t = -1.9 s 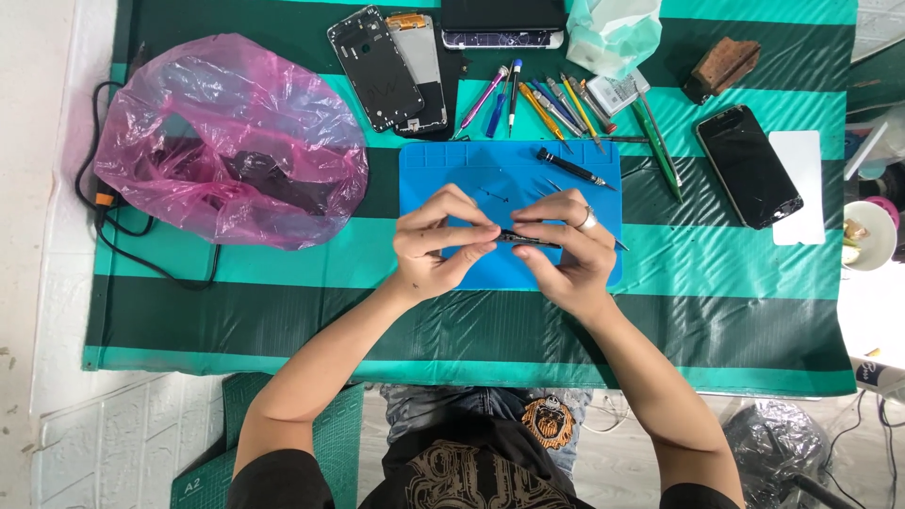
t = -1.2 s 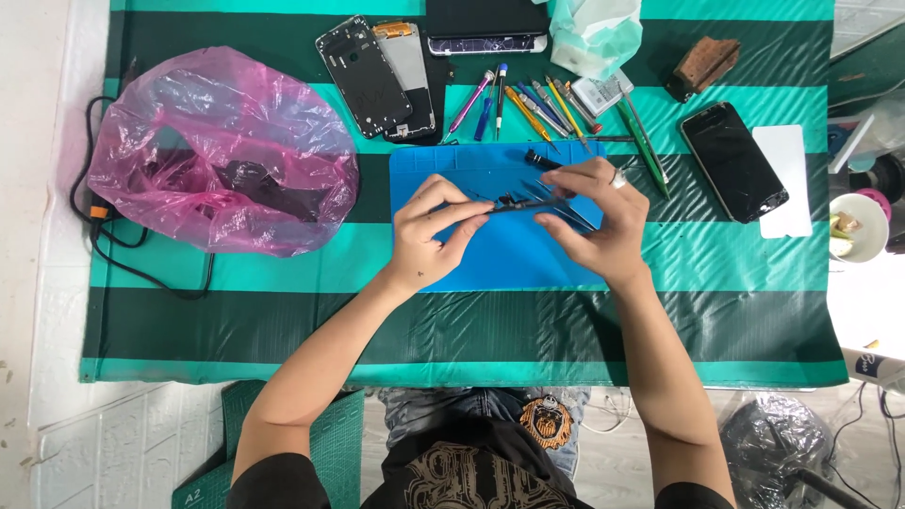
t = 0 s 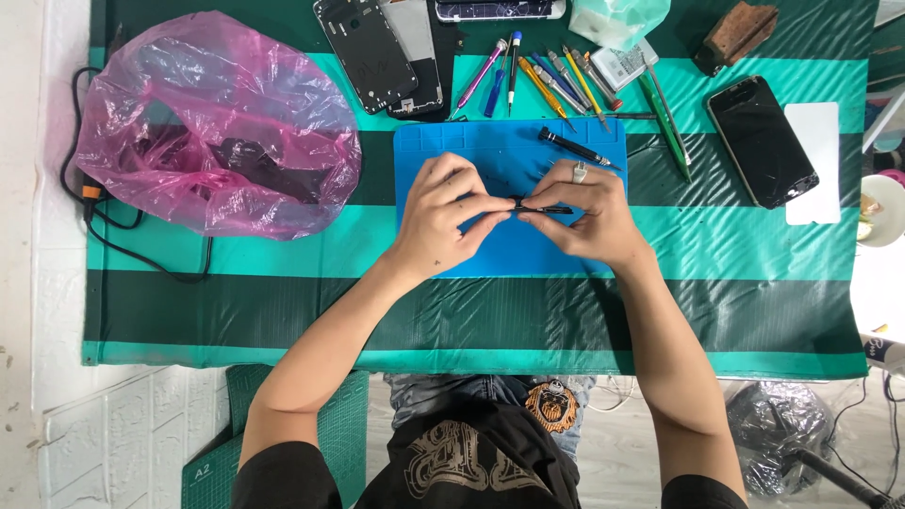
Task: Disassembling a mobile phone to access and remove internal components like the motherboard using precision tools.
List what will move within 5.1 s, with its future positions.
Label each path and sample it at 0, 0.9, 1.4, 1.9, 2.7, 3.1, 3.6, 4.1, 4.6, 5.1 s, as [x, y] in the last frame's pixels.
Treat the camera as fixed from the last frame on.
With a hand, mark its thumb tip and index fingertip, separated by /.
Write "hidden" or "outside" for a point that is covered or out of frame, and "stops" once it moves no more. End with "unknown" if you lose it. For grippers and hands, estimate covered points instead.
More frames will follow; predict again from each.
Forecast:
opened smartphone with exposed motherboard: [518, 206] [506, 206] [501, 199] [494, 205] [499, 202] [503, 201] [501, 229] [505, 215] [538, 163] [439, 135]
left hand: [506, 203]/[507, 212] [500, 201]/[493, 208] [485, 198]/[482, 203] [488, 210]/[489, 208] [495, 200]/[495, 202] [472, 202]/[475, 199] [487, 230]/[492, 227] [492, 215]/[499, 206] [459, 184]/[484, 200] [390, 144]/[451, 109]
right hand: [519, 211]/[525, 213] [509, 202]/[516, 209] [520, 199]/[525, 200] [501, 199]/[505, 205] [515, 198]/[513, 200] [534, 204]/[529, 189] [511, 237]/[511, 224] [523, 215]/[521, 208] [607, 154]/[603, 151] [516, 206]/[492, 213]

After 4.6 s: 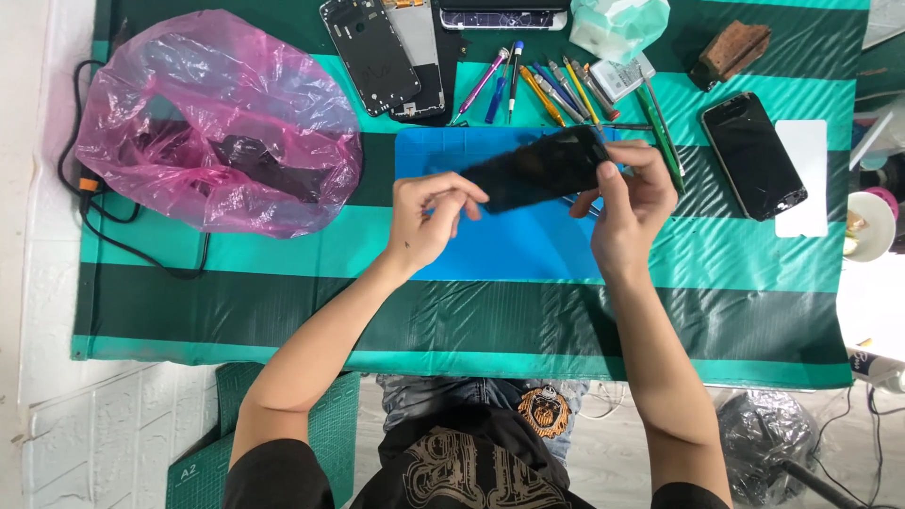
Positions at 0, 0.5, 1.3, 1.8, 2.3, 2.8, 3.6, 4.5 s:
opened smartphone with exposed motherboard: [537, 168] [441, 138] [423, 146] [450, 164] [464, 183] [475, 187] [468, 184] [461, 180]
left hand: [459, 187]/[484, 203] [394, 145]/[454, 113] [363, 120]/[414, 88] [418, 138]/[463, 118] [489, 182]/[480, 131] [488, 188]/[477, 138] [478, 181]/[470, 133] [487, 196]/[474, 142]
right hand: [604, 162]/[601, 159] [515, 210]/[491, 216] [505, 198]/[504, 195] [525, 183]/[527, 179] [523, 182]/[526, 182] [523, 182]/[526, 185] [523, 181]/[525, 183] [516, 184]/[519, 187]

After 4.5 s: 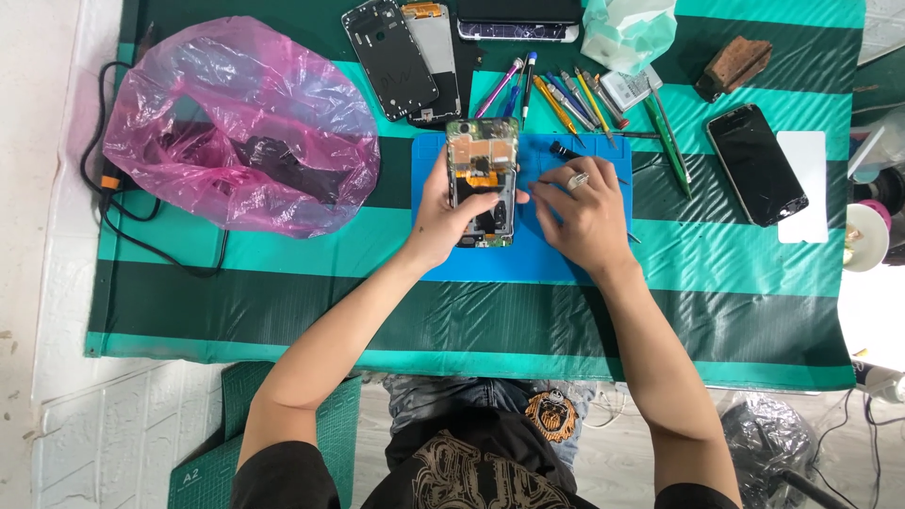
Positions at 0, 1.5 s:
opened smartphone with exposed motherboard: [482, 182] [465, 165]
left hand: [507, 198]/[495, 146] [479, 203]/[465, 126]
right hand: [533, 188]/[536, 191] [521, 210]/[509, 214]

